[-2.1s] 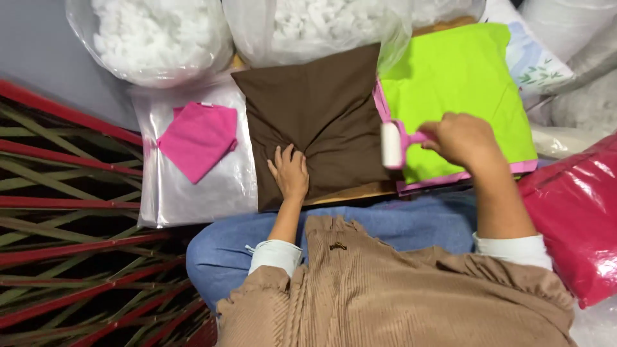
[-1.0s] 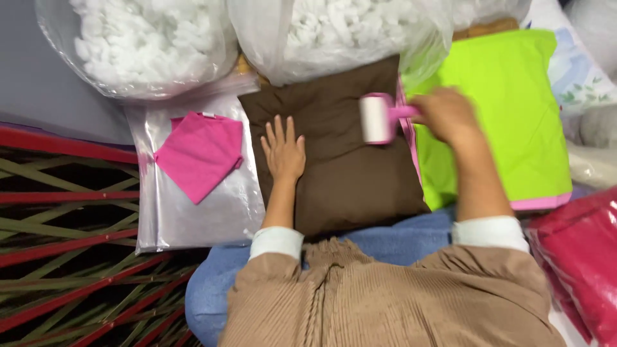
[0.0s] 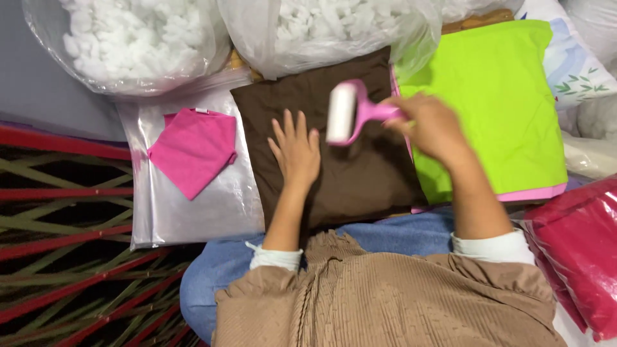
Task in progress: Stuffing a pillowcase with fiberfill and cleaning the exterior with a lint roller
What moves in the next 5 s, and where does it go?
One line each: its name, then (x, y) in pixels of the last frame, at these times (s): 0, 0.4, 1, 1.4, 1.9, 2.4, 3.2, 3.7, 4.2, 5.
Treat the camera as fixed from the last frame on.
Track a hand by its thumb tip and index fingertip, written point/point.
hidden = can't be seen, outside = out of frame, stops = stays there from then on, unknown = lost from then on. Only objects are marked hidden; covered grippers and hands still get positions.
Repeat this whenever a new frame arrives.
pink lint roller: (355, 113) (372, 156) (387, 189) (398, 194) (428, 177) (398, 183) (394, 175) (327, 158) (342, 118) (370, 84)
left hand: (315, 133)/(301, 115) (305, 165)/(288, 147) (303, 193)/(287, 176) (318, 194)/(305, 172) (299, 187)/(285, 170) (316, 176)/(297, 155) (298, 171)/(279, 152) (294, 153)/(278, 134) (297, 131)/(282, 112) (300, 107)/(290, 90)
right hand: (391, 125)/(388, 105) (406, 166)/(402, 147) (418, 191)/(415, 180) (436, 197)/(429, 184) (457, 183)/(454, 167) (438, 192)/(432, 174) (431, 183)/(427, 166) (359, 158)/(352, 141) (369, 118)/(366, 104) (397, 90)/(399, 76)

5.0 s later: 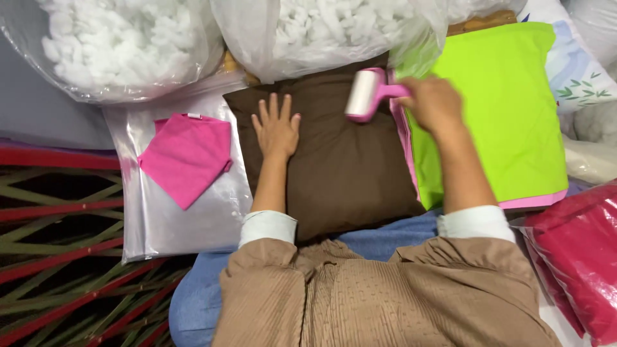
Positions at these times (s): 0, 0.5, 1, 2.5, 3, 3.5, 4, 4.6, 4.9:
pink lint roller: (371, 93) (396, 148) (379, 195) (392, 137) (397, 106) (356, 130) (364, 170) (400, 198) (403, 188)
left hand: (298, 116)/(288, 98) (289, 174)/(269, 156) (308, 195)/(292, 176) (291, 160)/(278, 142) (291, 133)/(273, 115) (311, 140)/(298, 119) (306, 182)/(291, 161) (303, 201)/(285, 181) (302, 198)/(285, 177)
right hand: (400, 101)/(401, 86) (426, 154)/(425, 139) (413, 204)/(410, 185) (415, 139)/(417, 125) (429, 115)/(435, 102) (389, 142)/(387, 124) (388, 174)/(386, 159) (435, 208)/(432, 189) (432, 190)/(427, 175)

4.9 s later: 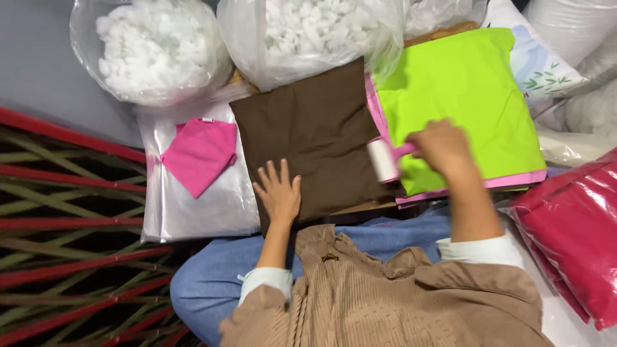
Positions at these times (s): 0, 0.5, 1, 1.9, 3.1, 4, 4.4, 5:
pink lint roller: (389, 158) (385, 101) (342, 77) (344, 156) (318, 121) (456, 90) (449, 101) (449, 101)
brown pillow: (311, 145) (311, 145) (311, 145) (311, 145) (311, 145) (317, 131) (312, 127) (361, 145)
left hand: (299, 179)/(283, 161) (285, 140)/(268, 127) (292, 108)/(276, 89) (309, 171)/(296, 153) (300, 129)/(287, 109) (326, 117)/(311, 100) (310, 108)/(302, 108) (294, 143)/(285, 80)
right hand: (415, 156)/(411, 144) (404, 100)/(404, 88) (367, 84)/(365, 63) (369, 157)/(365, 144) (346, 118)/(339, 105) (405, 114)/(422, 93) (346, 135)/(373, 99) (393, 138)/(373, 132)

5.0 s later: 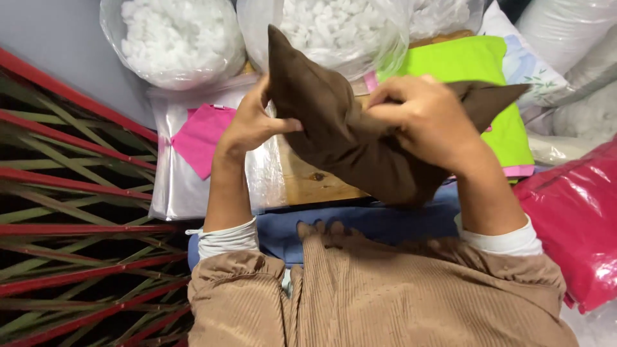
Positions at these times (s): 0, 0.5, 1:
brown pillow: (362, 130) (333, 107) (322, 130)
left hand: (301, 130)/(296, 72) (255, 139)/(250, 146) (289, 146)/(281, 129)
right hand: (392, 124)/(373, 118) (378, 142)/(370, 133) (436, 117)/(452, 102)

